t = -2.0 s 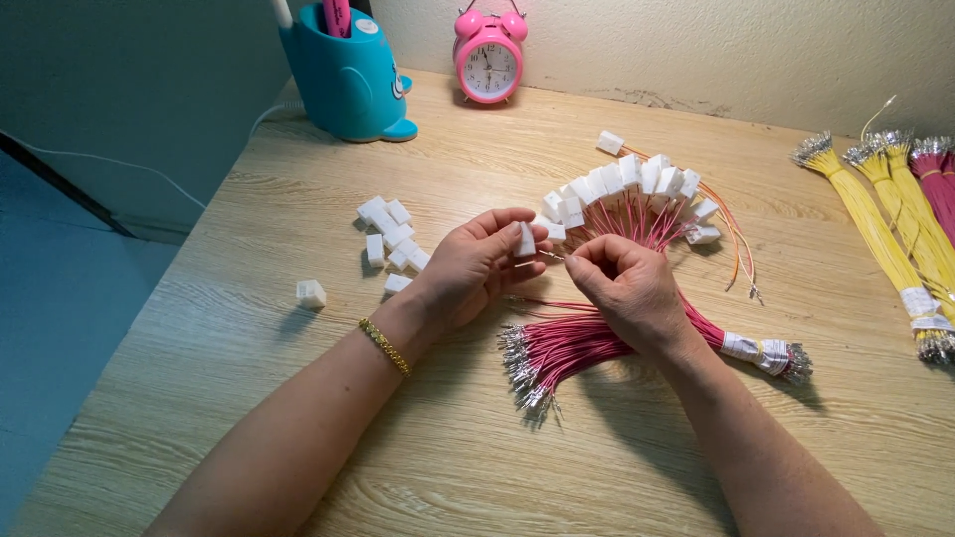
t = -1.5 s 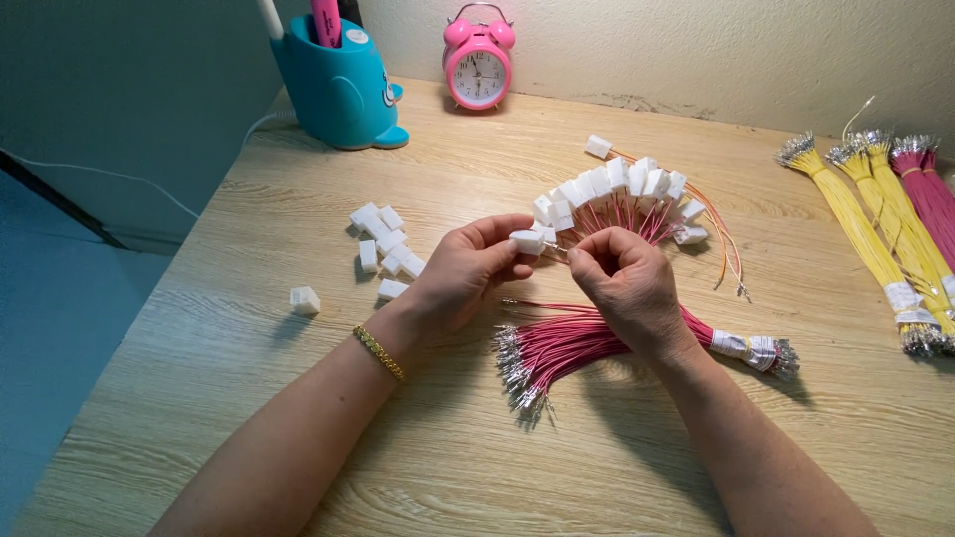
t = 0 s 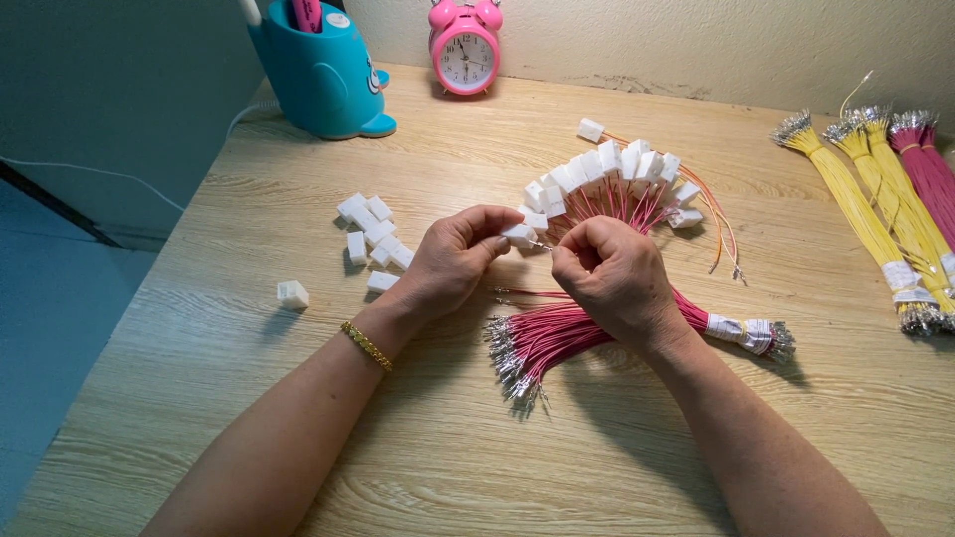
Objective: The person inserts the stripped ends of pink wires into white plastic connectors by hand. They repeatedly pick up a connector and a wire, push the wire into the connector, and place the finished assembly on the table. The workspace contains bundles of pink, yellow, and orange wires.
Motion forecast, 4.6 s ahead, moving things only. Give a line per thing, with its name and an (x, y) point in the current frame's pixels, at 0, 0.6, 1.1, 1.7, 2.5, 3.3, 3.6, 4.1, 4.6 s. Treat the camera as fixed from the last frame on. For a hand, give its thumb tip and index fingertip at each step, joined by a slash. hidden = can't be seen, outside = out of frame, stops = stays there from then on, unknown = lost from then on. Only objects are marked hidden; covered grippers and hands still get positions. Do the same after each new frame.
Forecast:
white plastic connector: (518, 234) (525, 242) (529, 245) stops
left hand: (511, 239)/(525, 211) (518, 248)/(533, 224) (519, 251)/(532, 231) (518, 251)/(532, 235) (519, 252)/(529, 239) (516, 251)/(534, 240) (519, 252)/(536, 240) (516, 255)/(536, 244) (516, 252)/(536, 234)

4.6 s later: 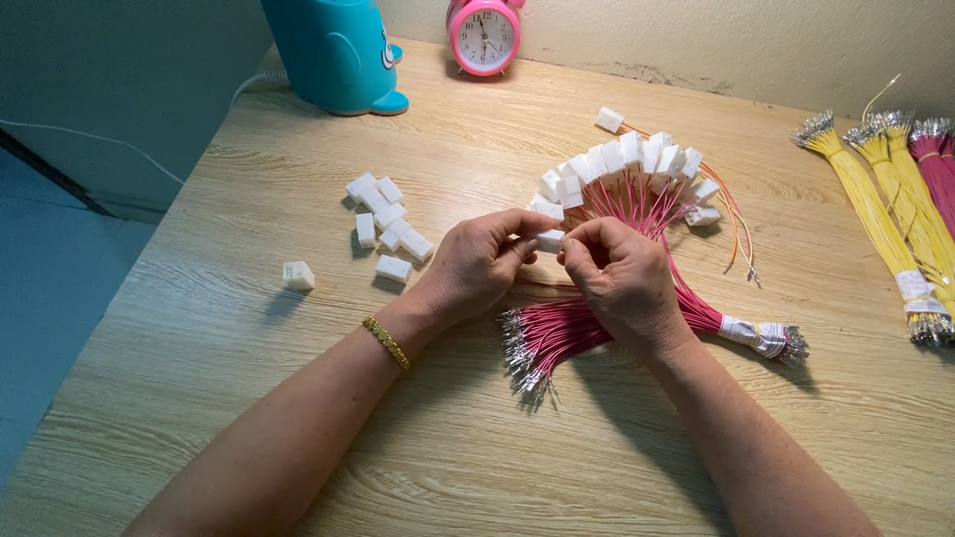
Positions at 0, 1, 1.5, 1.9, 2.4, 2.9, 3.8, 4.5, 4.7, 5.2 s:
white plastic connector: (549, 240) (551, 244) (548, 238) (552, 231) (549, 213) stops
white plastic connector: (415, 243) (415, 243) (415, 243) (415, 243) (415, 243) (415, 243) (415, 243) (418, 245) (429, 236) (530, 237)
pink wire with metal terminal: (564, 245) (566, 248) (562, 241) (570, 233) (585, 242) hidden hidden hidden hidden hidden
pink wire with metal terminal: (554, 285) (554, 285) (554, 285) (554, 285) (554, 285) (533, 277) (553, 243) (559, 238) (562, 236) (570, 226)
left hand: (531, 242)/(553, 224) (532, 245)/(554, 227) (532, 240)/(553, 221) (535, 238)/(555, 210) (505, 220)/(531, 184) (507, 220)/(533, 189) (539, 238)/(540, 241) (427, 256)/(429, 240) (429, 250)/(431, 235) (537, 257)/(532, 220)
right hand: (571, 246)/(565, 244) (566, 250)/(561, 246) (561, 245)/(557, 239) (566, 239)/(566, 235) (595, 211)/(612, 201) (543, 277)/(551, 274) (557, 246)/(559, 240) (569, 240)/(568, 240) (571, 239)/(569, 239) (576, 228)/(578, 228)

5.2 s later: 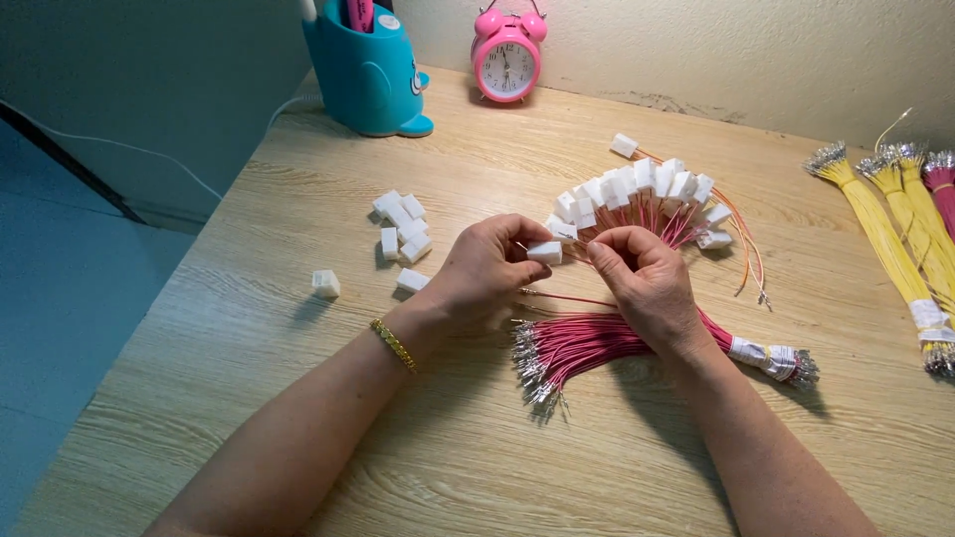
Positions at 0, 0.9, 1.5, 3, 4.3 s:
pink wire with metal terminal: (583, 243) (587, 241) (584, 253) (572, 264) (576, 260)
right hand: (589, 245)/(591, 245) (594, 243)/(594, 246) (589, 255)/(593, 255) (573, 266)/(566, 267) (575, 262)/(570, 262)

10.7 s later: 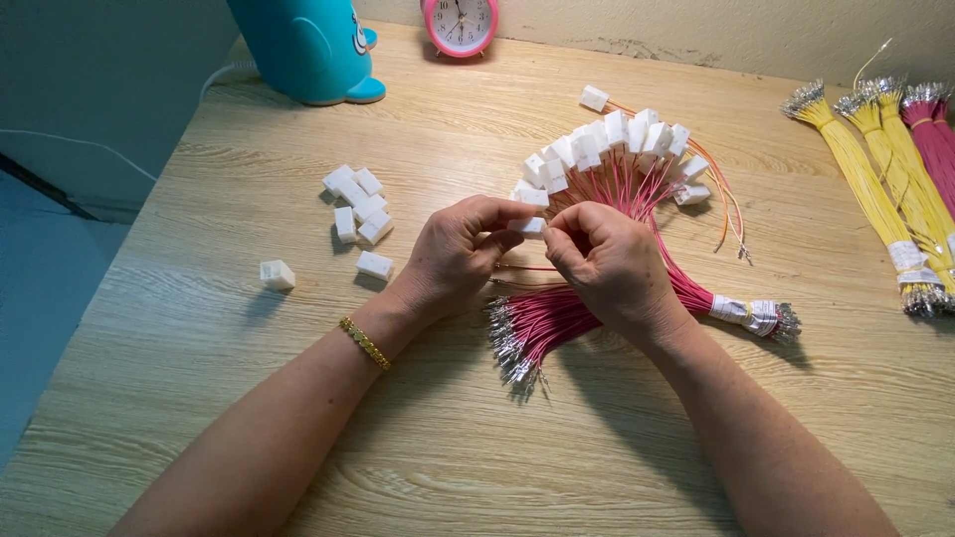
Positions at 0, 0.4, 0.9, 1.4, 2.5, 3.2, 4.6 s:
white plastic connector: (528, 227) (527, 229) (528, 229) (526, 226) (536, 198) stops
pink wire with metal terminal: (546, 228) (546, 231) (546, 230) (545, 227) (575, 232) hidden hidden
pink wire with metal terminal: (536, 268) (536, 268) (536, 268) (536, 268) (536, 268) (525, 260) (544, 231)
left hand: (523, 232)/(533, 207) (522, 232)/(531, 212) (523, 233)/(531, 214) (524, 230)/(529, 213) (487, 204)/(513, 181) (497, 236)/(502, 222) (386, 281)/(386, 259)
right hand: (549, 234)/(550, 235) (548, 232)/(545, 236) (548, 231)/(550, 237) (547, 229)/(545, 230) (621, 179)/(639, 163) (540, 260)/(549, 255) (552, 236)/(549, 231)

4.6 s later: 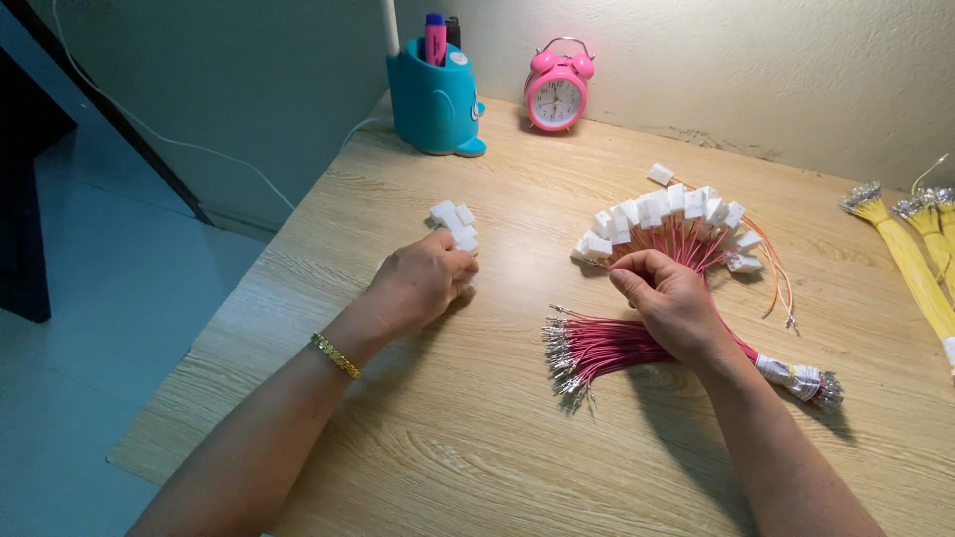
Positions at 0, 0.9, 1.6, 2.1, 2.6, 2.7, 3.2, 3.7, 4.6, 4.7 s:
white plastic connector: (466, 283) (576, 234) (576, 235) (583, 236) (584, 243) (586, 243) (591, 246) (601, 254) (601, 263) (601, 264)
pink wire with metal terminal: (607, 267) (613, 256) (618, 250) (620, 252) (628, 253) (627, 253) (626, 256) (622, 262) (617, 269) (617, 270)
left hand: (467, 290)/(470, 273) (570, 234)/(581, 219) (561, 225)/(576, 217) (576, 230)/(582, 217) (580, 243)/(588, 224) (580, 244)/(591, 225) (586, 245)/(597, 228) (594, 255)/(605, 236) (599, 263)/(606, 255) (599, 264)/(606, 256)
right hand: (613, 273)/(611, 270) (613, 259)/(615, 259) (620, 254)/(620, 260) (624, 256)/(622, 260) (633, 261)/(634, 262) (631, 260)/(634, 262) (628, 262)/(632, 266) (622, 269)/(627, 272) (608, 273)/(608, 279) (608, 274)/(608, 279)

